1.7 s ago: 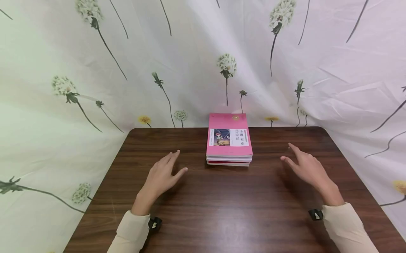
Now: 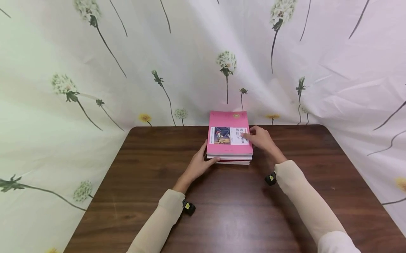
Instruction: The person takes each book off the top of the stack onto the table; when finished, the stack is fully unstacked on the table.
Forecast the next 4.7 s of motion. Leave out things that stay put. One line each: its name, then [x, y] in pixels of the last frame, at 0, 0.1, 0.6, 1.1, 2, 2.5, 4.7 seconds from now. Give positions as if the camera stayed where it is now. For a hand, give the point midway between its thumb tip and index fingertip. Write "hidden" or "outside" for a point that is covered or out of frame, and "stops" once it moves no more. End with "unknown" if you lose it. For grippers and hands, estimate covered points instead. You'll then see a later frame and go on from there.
light pink book with white label: [230, 134] [230, 134] [232, 133] [236, 133] [258, 131] [276, 132] [307, 146]
right hand: [237, 133] [237, 133] [240, 133] [244, 131] [266, 126] [285, 128] [319, 144]

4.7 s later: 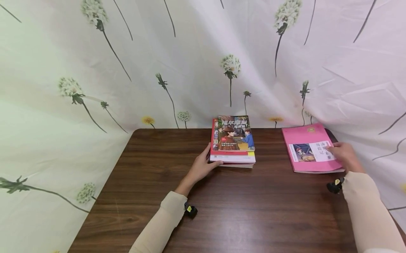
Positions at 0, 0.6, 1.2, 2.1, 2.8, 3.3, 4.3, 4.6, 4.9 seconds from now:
right hand: [323, 147] [319, 152] [320, 151] [305, 134] [269, 126] [247, 124] [239, 136] [240, 135] [242, 131]

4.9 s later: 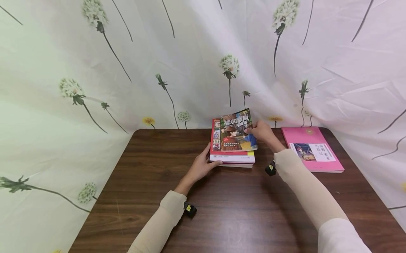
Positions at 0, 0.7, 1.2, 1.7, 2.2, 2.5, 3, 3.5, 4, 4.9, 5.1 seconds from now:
dark cartoon detective book: [238, 131] [251, 125] [266, 125] [277, 132] [279, 141] [275, 145] [271, 145] stops
right hand: [242, 131] [252, 121] [268, 120] [279, 127] [280, 135] [276, 140] [271, 142] [270, 148] [270, 147] [246, 144] [242, 149]

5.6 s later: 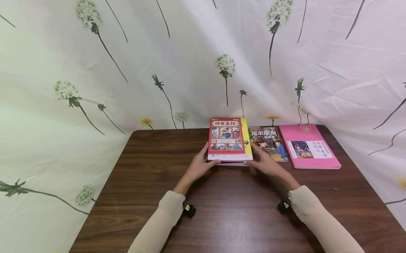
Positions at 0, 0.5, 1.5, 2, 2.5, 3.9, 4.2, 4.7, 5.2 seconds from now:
red illustrated book: [226, 136] [226, 136] [226, 135] [223, 136] [220, 132] [186, 131] [185, 136] [190, 143] [190, 144]
left hand: [206, 149] [200, 139] [206, 138] [204, 138] [202, 129] [168, 127] [166, 132] [170, 138] [176, 144]

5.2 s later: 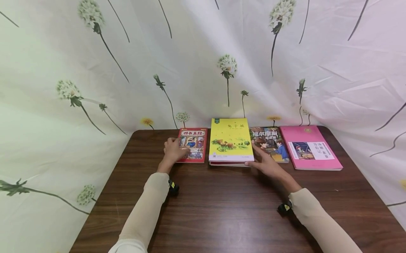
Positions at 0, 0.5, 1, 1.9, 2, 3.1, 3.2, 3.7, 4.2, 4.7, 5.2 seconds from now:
yellow book: [231, 139] [231, 139] [231, 139] [231, 140] [230, 140] [228, 139] [227, 139] [220, 137] [213, 135] [202, 131] [182, 129]
left hand: [177, 144] [183, 148] [186, 142] [204, 137] [205, 139] [205, 144] [205, 141] [200, 134] [192, 133] [184, 130] [162, 129]

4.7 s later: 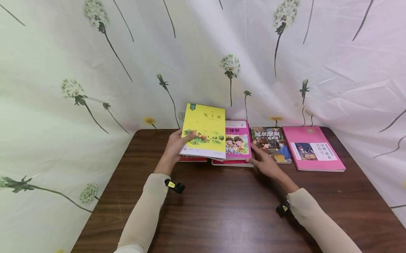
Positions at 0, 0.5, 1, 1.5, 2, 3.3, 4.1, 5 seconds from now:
yellow book: [204, 131] [184, 129] [165, 131] [155, 140] [155, 148] stops
left hand: [186, 130] [165, 128] [147, 132] [138, 141] [137, 149] [143, 148] [169, 137] [207, 137]

